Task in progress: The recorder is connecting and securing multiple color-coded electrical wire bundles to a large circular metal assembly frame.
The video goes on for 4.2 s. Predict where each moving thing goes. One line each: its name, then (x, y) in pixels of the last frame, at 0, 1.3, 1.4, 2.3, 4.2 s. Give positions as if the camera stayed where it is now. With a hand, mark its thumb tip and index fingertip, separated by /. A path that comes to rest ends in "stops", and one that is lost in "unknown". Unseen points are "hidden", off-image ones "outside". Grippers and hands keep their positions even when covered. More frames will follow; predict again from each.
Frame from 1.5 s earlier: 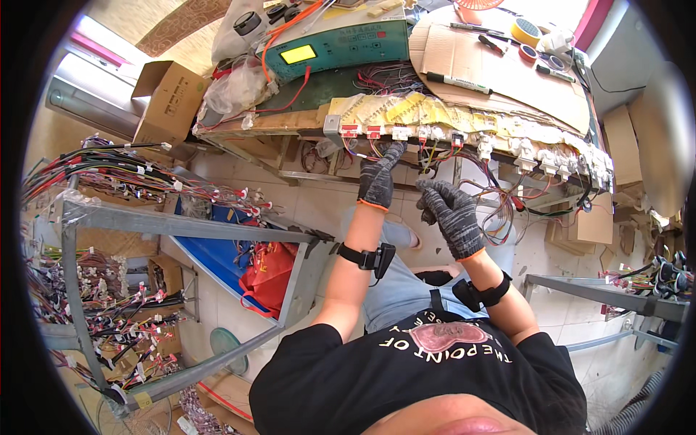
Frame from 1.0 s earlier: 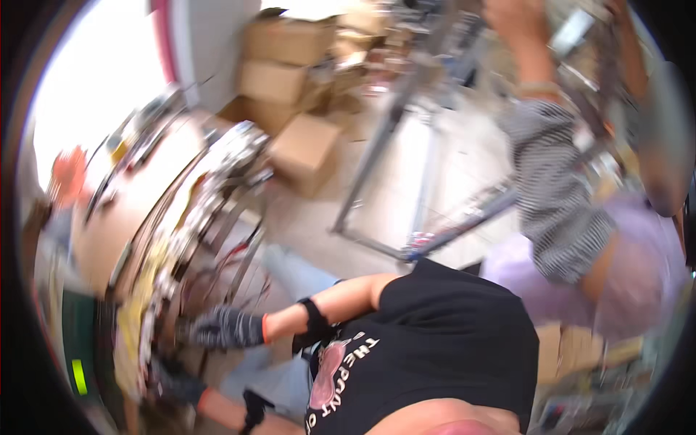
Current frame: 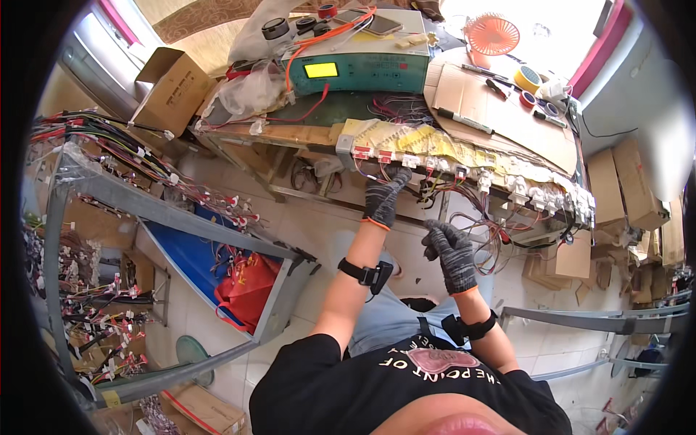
multicolored wire harness: (468, 212) (478, 223) (476, 222) (450, 212) (466, 215)
left hand: (406, 171)/(404, 167) (411, 169)/(405, 163) (411, 169)/(406, 163) (406, 170)/(412, 171) (388, 169)/(392, 167)
right hand: (435, 232)/(428, 224) (446, 226)/(438, 221) (444, 225)/(437, 222) (376, 163)/(384, 153) (400, 177)/(397, 171)

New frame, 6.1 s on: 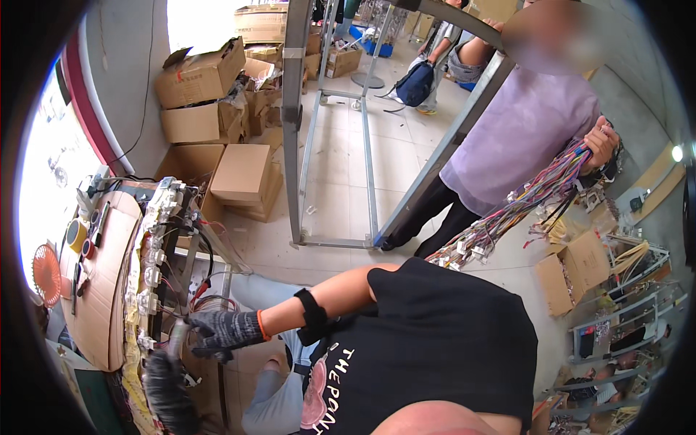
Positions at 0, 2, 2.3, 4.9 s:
multicolored wire harness: (207, 315) (170, 327) (184, 338) (320, 331)
black and white permanent marker: (176, 337) hidden (111, 324) (116, 325)
left hand: (165, 364)/(159, 356) (159, 361)/(147, 355) (109, 345)/(107, 348) (324, 389)/(312, 383)
right hand: (197, 349)/(200, 350) (154, 346)/(153, 347) (210, 378)/(213, 378) (285, 275)/(271, 274)

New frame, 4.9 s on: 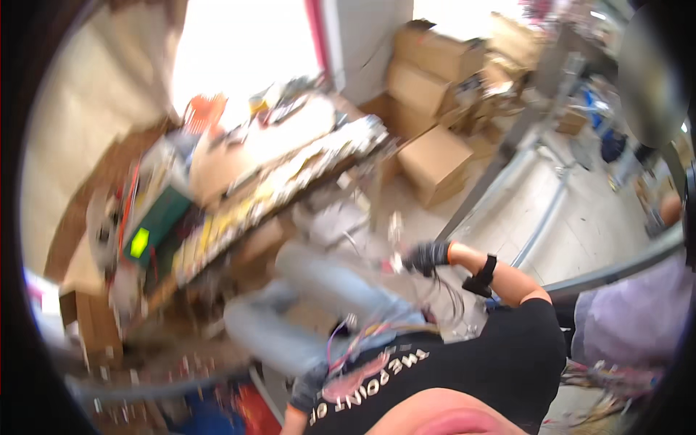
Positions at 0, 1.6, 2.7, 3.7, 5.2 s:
multicolored wire harness: (386, 324) (540, 306) hidden hidden hidden
left hand: (341, 360)/(339, 349) (511, 326)/(537, 290) unknown
right hand: (404, 264)/(394, 253) (584, 280)/(577, 271) (350, 301)/(341, 298) (311, 299)/(297, 295) (388, 180)/(373, 182)

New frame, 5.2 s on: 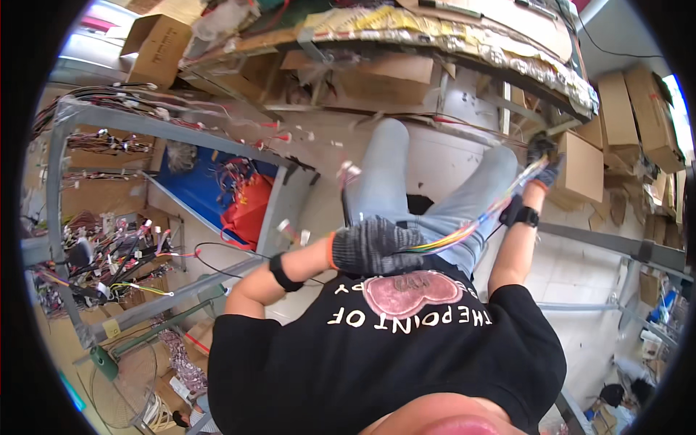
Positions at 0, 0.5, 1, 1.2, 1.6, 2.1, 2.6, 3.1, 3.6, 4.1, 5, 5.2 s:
multicolored wire harness: (473, 226) (457, 237) (461, 281) (428, 242) (328, 222) (302, 171) (297, 163) (312, 173) (327, 159) (328, 151) (336, 150) (338, 149)
left hand: (408, 260)/(414, 237) (333, 217)/(334, 205) (324, 203)/(331, 205) (316, 189)/(316, 192) (312, 185)/(316, 171) (315, 183)/(293, 146) (309, 173)/(300, 147) (322, 168)/(323, 152) (341, 149)/(346, 134) (343, 145)/(349, 131) (352, 143)/(357, 130) (356, 138)/(348, 113)
right hand: (554, 148)/(544, 135) (625, 286)/(620, 260) (640, 368)/(651, 358) (599, 266)/(607, 258) (372, 129)/(371, 112) (323, 65)/(320, 68) (323, 59)/(323, 63) (347, 98)/(340, 92) (347, 70)/(346, 69) (344, 61)/(347, 62) (370, 61)/(360, 61) (373, 58)/(367, 62)

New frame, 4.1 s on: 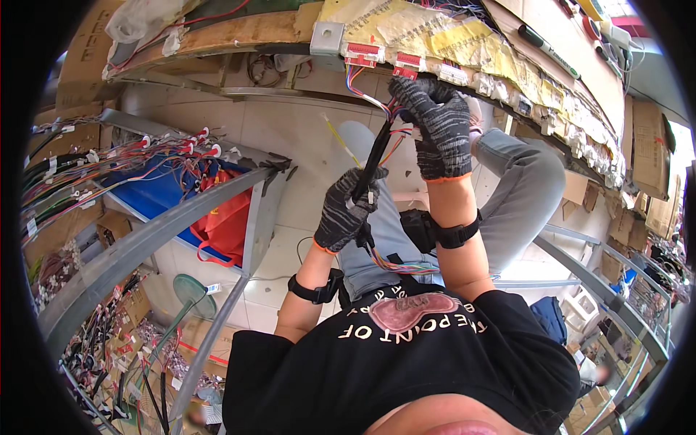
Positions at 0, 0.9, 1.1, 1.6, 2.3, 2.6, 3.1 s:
multicolored wire harness: (364, 223) (377, 224) (380, 224) (387, 223) (421, 201) (429, 208) (432, 203)
left hand: (371, 194)/(378, 174) (384, 192)/(389, 173) (391, 190)/(381, 151) (390, 190)/(391, 162) (425, 176)/(416, 147) (425, 180)/(422, 150) (432, 176)/(429, 144)
right hand: (399, 87)/(399, 86) (448, 108)/(427, 95) (450, 98)/(433, 94) (472, 114)/(450, 117) (445, 108)/(434, 92) (464, 105)/(450, 99) (467, 96)/(451, 98)

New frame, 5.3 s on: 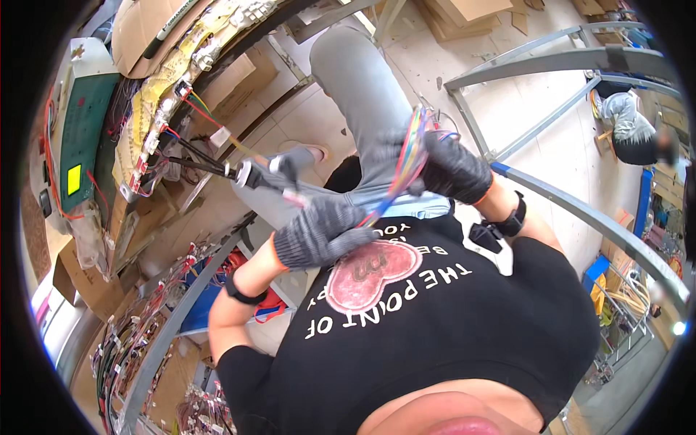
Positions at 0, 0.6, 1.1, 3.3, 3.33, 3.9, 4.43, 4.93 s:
multicolored wire harness: (353, 212) (328, 152) (319, 165) (258, 80) (257, 96) (275, 119) (291, 120) (285, 91)
left hand: (370, 226)/(372, 210) (330, 145)/(336, 131) (386, 192)/(375, 179) (240, 91)/(235, 93) (237, 92)/(233, 95) (363, 130)/(327, 96) (347, 112)/(346, 111) (368, 72)/(355, 60)
right hand: (415, 155)/(381, 154) (423, 106)/(432, 106) (353, 53)/(343, 44) (242, 65)/(240, 61) (252, 66)/(252, 53) (335, 168)/(323, 153) (426, 81)/(422, 73) (389, 18)/(385, 5)

